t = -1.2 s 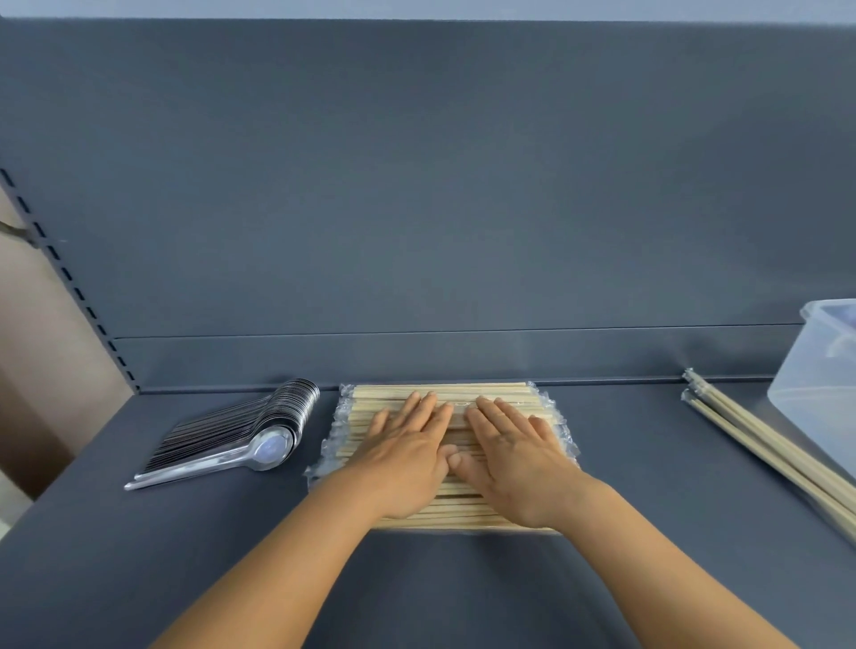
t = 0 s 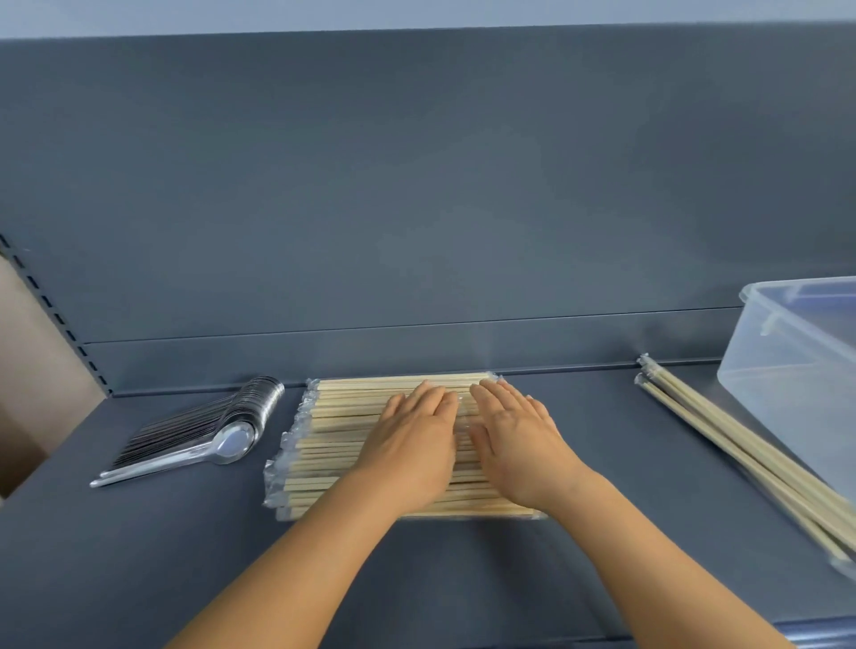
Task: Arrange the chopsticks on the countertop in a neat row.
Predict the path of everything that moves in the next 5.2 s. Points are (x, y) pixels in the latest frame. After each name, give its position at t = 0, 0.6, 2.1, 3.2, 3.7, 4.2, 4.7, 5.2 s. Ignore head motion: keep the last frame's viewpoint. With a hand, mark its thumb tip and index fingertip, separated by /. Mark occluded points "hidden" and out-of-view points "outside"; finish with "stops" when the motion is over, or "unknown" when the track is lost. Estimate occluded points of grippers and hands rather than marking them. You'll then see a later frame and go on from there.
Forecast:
small bundle of wrapped chopsticks: (746, 455) (779, 444) (738, 369) (427, 422) (400, 426) hidden hidden hidden
left hand: (456, 420)/(457, 376) (673, 441)/(659, 408) (770, 326)/(743, 322) (398, 409)/(412, 389) (384, 427)/(393, 399) (390, 457)/(393, 404) (397, 492)/(401, 430) (329, 456)/(304, 415)
right hand: (472, 419)/(469, 377) (673, 440)/(674, 388) (639, 388)/(640, 399) (431, 416)/(426, 405) (449, 427)/(416, 407) (411, 466)/(413, 411) (406, 494)/(411, 430) (466, 445)/(502, 408)

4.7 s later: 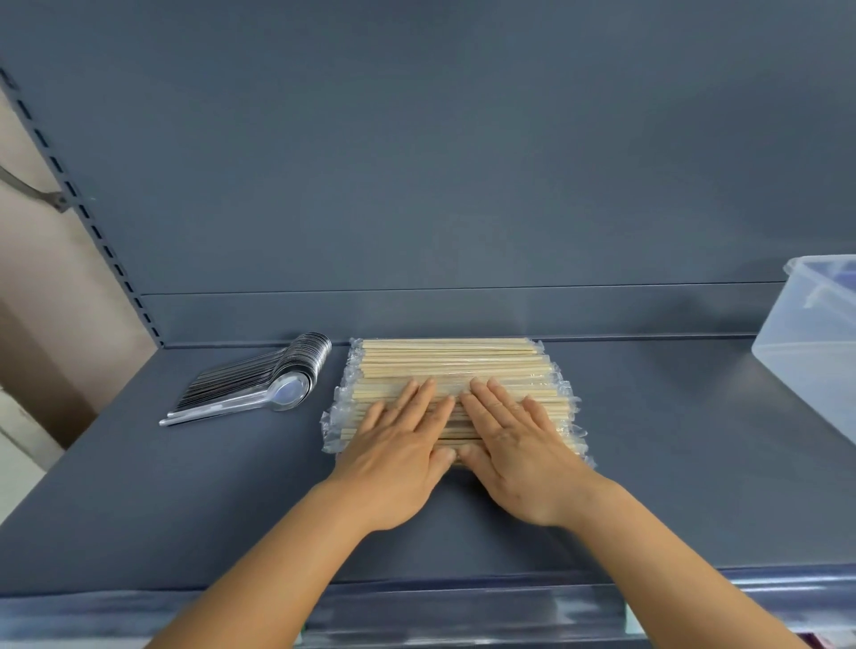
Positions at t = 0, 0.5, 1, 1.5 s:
left hand: (451, 439)/(453, 384) (384, 405)/(356, 369) (389, 410)/(362, 370) (398, 402)/(372, 359)
right hand: (461, 441)/(462, 384) (514, 400)/(546, 369) (519, 402)/(539, 384) (509, 404)/(534, 366)

